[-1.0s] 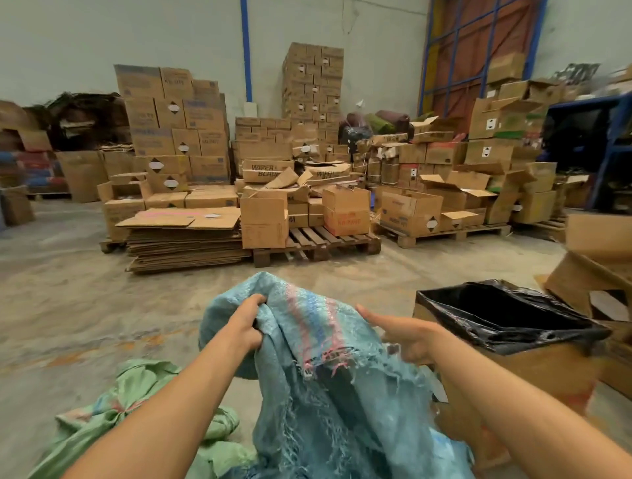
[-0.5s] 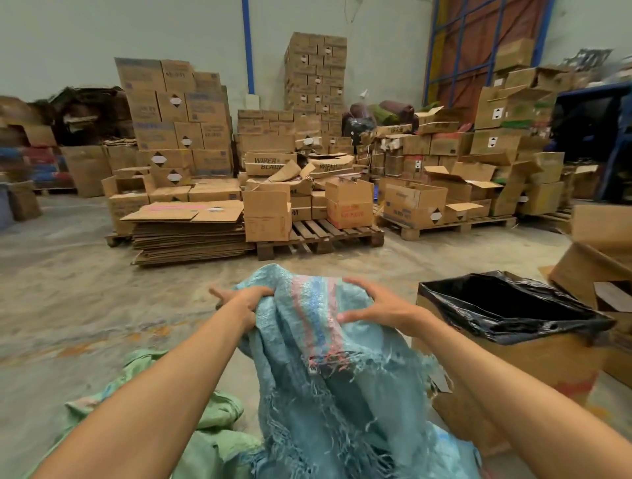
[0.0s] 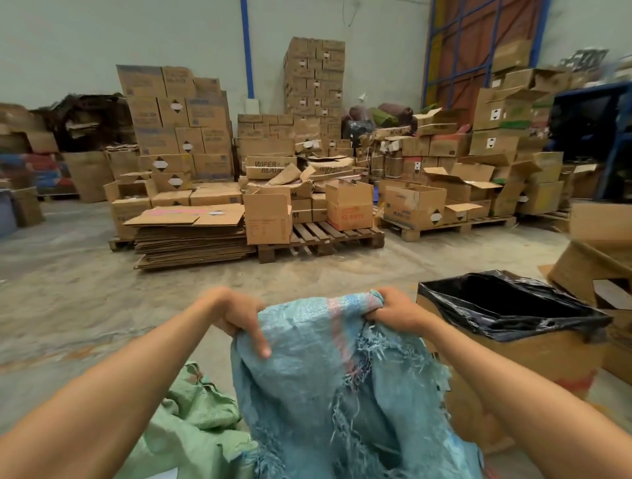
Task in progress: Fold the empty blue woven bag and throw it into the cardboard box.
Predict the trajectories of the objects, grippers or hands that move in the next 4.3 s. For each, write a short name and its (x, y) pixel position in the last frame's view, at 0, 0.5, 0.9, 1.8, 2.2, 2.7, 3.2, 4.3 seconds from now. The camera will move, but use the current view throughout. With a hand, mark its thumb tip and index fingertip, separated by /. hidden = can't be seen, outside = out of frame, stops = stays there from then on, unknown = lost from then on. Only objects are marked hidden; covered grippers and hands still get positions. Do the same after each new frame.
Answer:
blue woven bag: (341, 390) (327, 363) (349, 352) (307, 370) (331, 378) (318, 357) (289, 363) (331, 322)
left hand: (268, 358)/(279, 339) (267, 273)/(262, 271) (293, 331)/(287, 280) (254, 289)/(267, 298) (278, 271)/(260, 286) (303, 293)/(315, 302) (275, 305)/(259, 316) (276, 309)/(300, 319)
right hand: (364, 314)/(362, 312) (361, 269)/(360, 259) (383, 236)/(380, 226) (338, 326)/(337, 323) (374, 314)/(380, 310) (354, 339)/(347, 342) (381, 330)/(386, 317) (353, 298)/(335, 313)

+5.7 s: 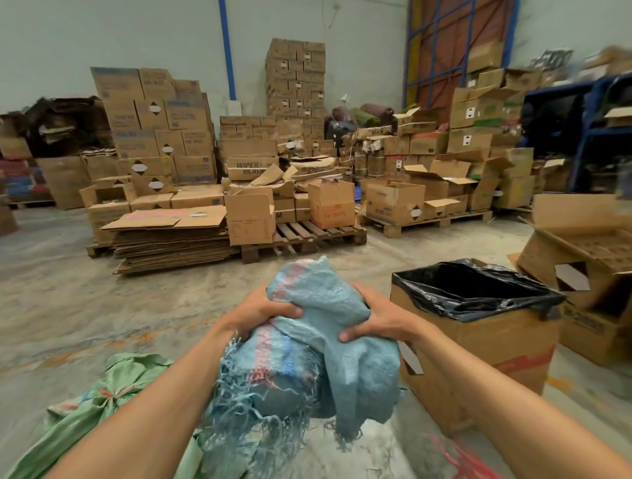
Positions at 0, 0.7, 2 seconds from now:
blue woven bag: (311, 356) (440, 281) (470, 305)
left hand: (305, 319)/(306, 296) (444, 242)/(428, 222) (466, 314)/(455, 310)
right hand: (339, 340)/(335, 287) (456, 277)/(458, 260) (455, 320)/(452, 295)

